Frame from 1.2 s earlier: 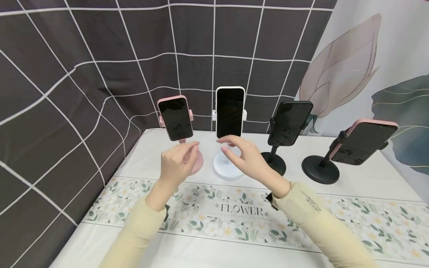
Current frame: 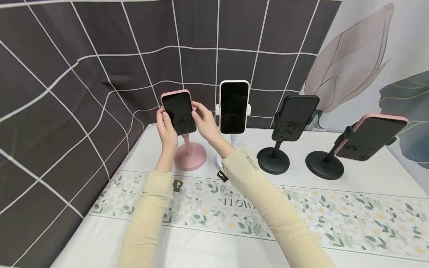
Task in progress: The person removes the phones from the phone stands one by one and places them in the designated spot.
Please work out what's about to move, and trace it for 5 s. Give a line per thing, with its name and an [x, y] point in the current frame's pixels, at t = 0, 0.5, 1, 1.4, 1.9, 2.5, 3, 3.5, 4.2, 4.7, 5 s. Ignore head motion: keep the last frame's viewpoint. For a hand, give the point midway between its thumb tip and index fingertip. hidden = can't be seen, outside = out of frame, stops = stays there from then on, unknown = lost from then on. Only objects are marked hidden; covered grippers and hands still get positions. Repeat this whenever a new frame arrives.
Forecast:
pink phone stand: [188, 144] [190, 145] [186, 152] [193, 159] [214, 171] [241, 179] [252, 186] stops
phone in pink case: [179, 113] [179, 117] [176, 124] [195, 130] [222, 143] [255, 154] [266, 157] [263, 157] [252, 157] stops
left hand: [168, 108] [169, 113] [166, 120] [182, 129] [208, 142] [240, 150] [250, 152] [249, 154] [247, 151] [245, 157] [244, 159]
right hand: [194, 106] [193, 112] [192, 119] [209, 124] [238, 138] [272, 148] [282, 154] [284, 154] [246, 135] [244, 141] [245, 138]

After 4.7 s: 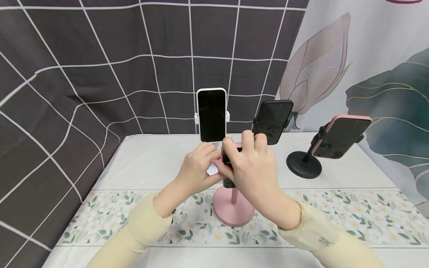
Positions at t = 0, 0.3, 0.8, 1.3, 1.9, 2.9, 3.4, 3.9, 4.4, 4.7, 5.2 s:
pink phone stand: [235, 195] [235, 195] [233, 195] [230, 196] [228, 199] [226, 200] [226, 202] [225, 202] [225, 202] [225, 193] [227, 193]
phone in pink case: [233, 165] [233, 165] [232, 165] [230, 167] [234, 169] [236, 173] [235, 174] [236, 174] [235, 176] [234, 180] [248, 196]
left hand: [227, 166] [226, 168] [225, 171] [222, 171] [221, 173] [220, 173] [219, 175] [221, 174] [223, 174] [224, 173] [234, 163]
right hand: [224, 151] [225, 147] [226, 149] [225, 154] [228, 161] [231, 167] [231, 166] [231, 166] [230, 167] [233, 169] [254, 176]

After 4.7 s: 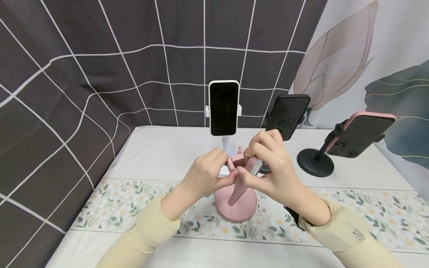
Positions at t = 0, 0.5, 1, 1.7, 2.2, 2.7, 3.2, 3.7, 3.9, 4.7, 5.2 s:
phone in pink case: hidden hidden hidden [283, 193] [291, 203] stops
left hand: [235, 167] [246, 158] [252, 159] [256, 156] [255, 155] [255, 156] [255, 156] [254, 156] [254, 158] [246, 160] [248, 175]
right hand: [246, 164] [267, 173] [286, 166] [278, 169] [279, 180] [278, 180] [275, 184] [275, 186] [274, 186] [249, 178] [252, 174]

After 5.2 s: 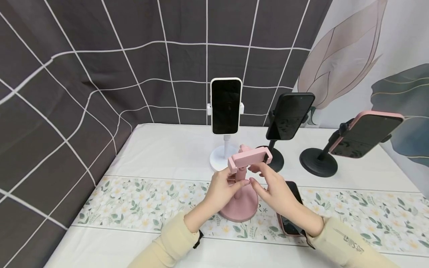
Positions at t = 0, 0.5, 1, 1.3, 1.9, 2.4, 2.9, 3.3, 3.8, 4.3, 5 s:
pink phone stand: [240, 182] [232, 186] [185, 164] [173, 152] [169, 144] [169, 144] [170, 144] [170, 144] [168, 141] stops
left hand: [249, 174] [239, 176] [190, 154] [176, 142] [171, 130] [172, 131] [172, 131] [172, 130] [164, 139] [202, 110] [226, 104]
right hand: [253, 173] [246, 180] [248, 188] [249, 188] [252, 189] [251, 190] [250, 190] [245, 191] [247, 171] [250, 121] [236, 105]

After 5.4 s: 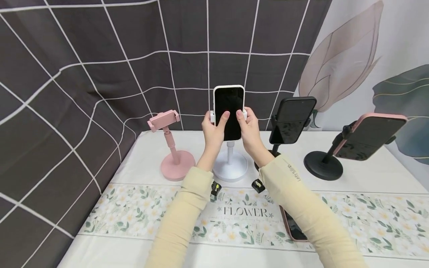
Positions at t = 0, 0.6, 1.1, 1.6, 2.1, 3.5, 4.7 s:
white phone stand: [231, 152] [231, 164] [238, 190] [242, 193] [242, 188] stops
phone in white case: [229, 113] [230, 124] [241, 147] [246, 151] [243, 147] stops
left hand: [228, 112] [229, 122] [240, 144] [245, 148] [242, 144] [238, 140] [230, 153]
right hand: [239, 110] [242, 121] [252, 144] [258, 149] [255, 144] [225, 123] [228, 124]

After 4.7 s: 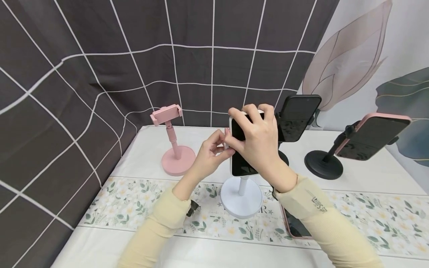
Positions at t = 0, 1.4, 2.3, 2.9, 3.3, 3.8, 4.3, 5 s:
left hand: [233, 148] [232, 151] [234, 148] [237, 141] [239, 139] [242, 137] [244, 136] [244, 133]

